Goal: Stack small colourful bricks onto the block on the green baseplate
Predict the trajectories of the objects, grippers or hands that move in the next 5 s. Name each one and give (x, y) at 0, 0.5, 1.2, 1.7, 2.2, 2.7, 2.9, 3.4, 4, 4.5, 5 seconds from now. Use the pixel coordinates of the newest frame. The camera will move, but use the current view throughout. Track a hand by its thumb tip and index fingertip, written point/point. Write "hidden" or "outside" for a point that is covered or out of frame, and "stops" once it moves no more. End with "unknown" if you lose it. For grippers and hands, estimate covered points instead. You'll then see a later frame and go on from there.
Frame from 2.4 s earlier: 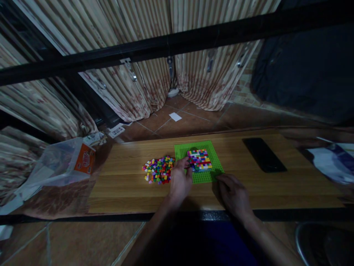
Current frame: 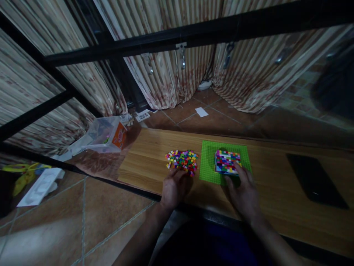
small pinkish-red brick: hidden hidden (209, 170) (218, 167) (218, 165) (217, 167) (217, 167) hidden hidden hidden hidden
left hand: (183, 178)/(188, 174) (188, 175)/(190, 175) (208, 171)/(210, 172) (216, 169)/(220, 164) (215, 169)/(221, 161) (213, 169)/(213, 157) (214, 169)/(213, 158) (217, 177)/(214, 163) (190, 181)/(193, 173) (185, 175)/(184, 176) (209, 175)/(213, 173)
right hand: (227, 177)/(235, 163) (227, 178)/(235, 163) (229, 176)/(234, 162) (231, 177)/(233, 162) (226, 169)/(235, 160) (223, 166)/(234, 160) (222, 166)/(234, 160) (223, 169)/(234, 161) (230, 179)/(238, 168) stops

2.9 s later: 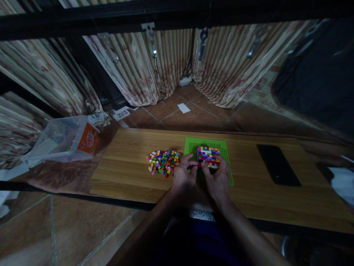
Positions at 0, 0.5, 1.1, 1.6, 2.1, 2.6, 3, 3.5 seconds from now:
small pink brick: hidden hidden hidden hidden (194, 173) (200, 169) (200, 166) (199, 163)
left hand: (197, 167)/(194, 156) (199, 175)/(196, 161) (173, 183)/(176, 174) (168, 177)/(167, 178) (191, 175)/(195, 172) (198, 170)/(203, 169) (198, 172)/(202, 165) (200, 167)/(198, 161)
right hand: (204, 164)/(214, 156) (205, 166)/(215, 157) (212, 175)/(218, 163) stops

